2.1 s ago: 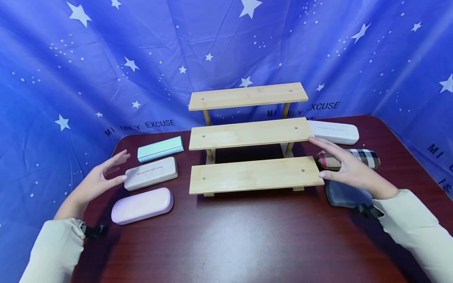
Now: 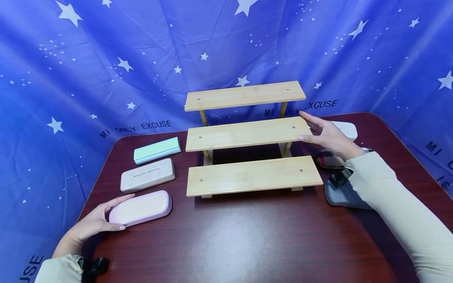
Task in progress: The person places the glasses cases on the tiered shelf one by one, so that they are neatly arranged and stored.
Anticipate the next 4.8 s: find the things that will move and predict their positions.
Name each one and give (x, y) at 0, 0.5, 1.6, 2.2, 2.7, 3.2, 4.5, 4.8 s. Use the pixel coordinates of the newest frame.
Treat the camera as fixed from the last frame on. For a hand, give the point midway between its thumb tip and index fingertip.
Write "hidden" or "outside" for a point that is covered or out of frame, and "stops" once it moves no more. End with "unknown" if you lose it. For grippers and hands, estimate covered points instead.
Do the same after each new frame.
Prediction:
pink glasses case: (140, 208) (137, 206) (136, 164) (158, 139) (175, 125) (196, 109) (262, 88) (267, 85)
left hand: (130, 211) (125, 208) (124, 164) (147, 139) (164, 123) (186, 106) (252, 85) (258, 82)

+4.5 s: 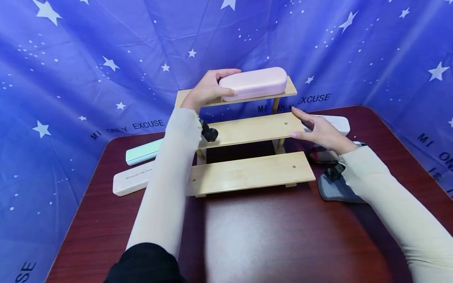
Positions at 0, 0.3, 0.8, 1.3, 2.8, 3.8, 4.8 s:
pink glasses case: (253, 84) (258, 81) (265, 82) stops
left hand: (242, 82) (248, 78) (256, 78) (254, 76) (146, 137) (125, 170) (133, 179)

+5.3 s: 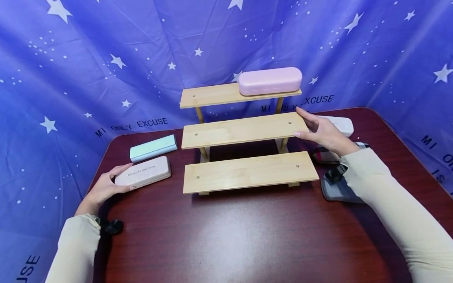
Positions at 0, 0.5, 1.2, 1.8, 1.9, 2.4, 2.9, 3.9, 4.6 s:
beige glasses case with lettering: (143, 173) (139, 163) (145, 138) (158, 114) (160, 111) (176, 97) (191, 92) (207, 92) (207, 92)
left hand: (134, 176) (129, 165) (134, 140) (147, 114) (150, 110) (166, 96) (182, 91) (198, 89) (187, 87)

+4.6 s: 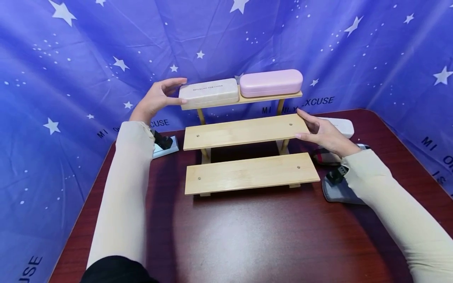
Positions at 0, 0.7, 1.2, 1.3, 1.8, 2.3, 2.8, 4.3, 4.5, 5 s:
light blue glasses case: (162, 150) (162, 150) (162, 150) (162, 150) (162, 150) (162, 150) (157, 149) (154, 149) (152, 147) (144, 142)
left hand: (189, 89) (151, 110) (139, 128) (138, 131) (137, 142) (140, 147) (144, 148) (140, 150) (138, 148) (128, 140)

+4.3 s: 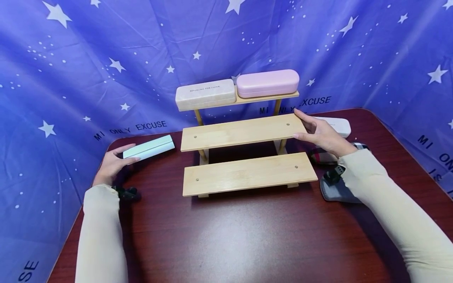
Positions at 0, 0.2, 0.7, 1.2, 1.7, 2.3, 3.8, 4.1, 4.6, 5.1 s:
light blue glasses case: (149, 149) (146, 147) (137, 139) (138, 134) (152, 131) (176, 128) (210, 132) stops
left hand: (137, 152) (135, 149) (125, 141) (123, 137) (137, 133) (162, 129) (196, 131) stops

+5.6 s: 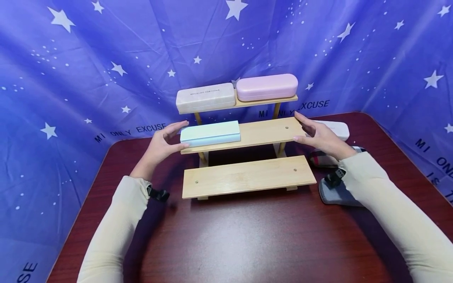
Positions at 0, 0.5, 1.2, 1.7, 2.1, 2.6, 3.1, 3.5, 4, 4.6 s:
gray fabric glasses case with glasses logo: (343, 195) (343, 195) (343, 195) (343, 195) (343, 195) (354, 190) (352, 190) (361, 187) (358, 166) (333, 152)
left hand: (190, 133) (183, 137) (180, 141) (186, 140) stops
right hand: (298, 123) (324, 131) (371, 172) (387, 185) (381, 188) (378, 190) (381, 191) (392, 184) (391, 161) (367, 147)

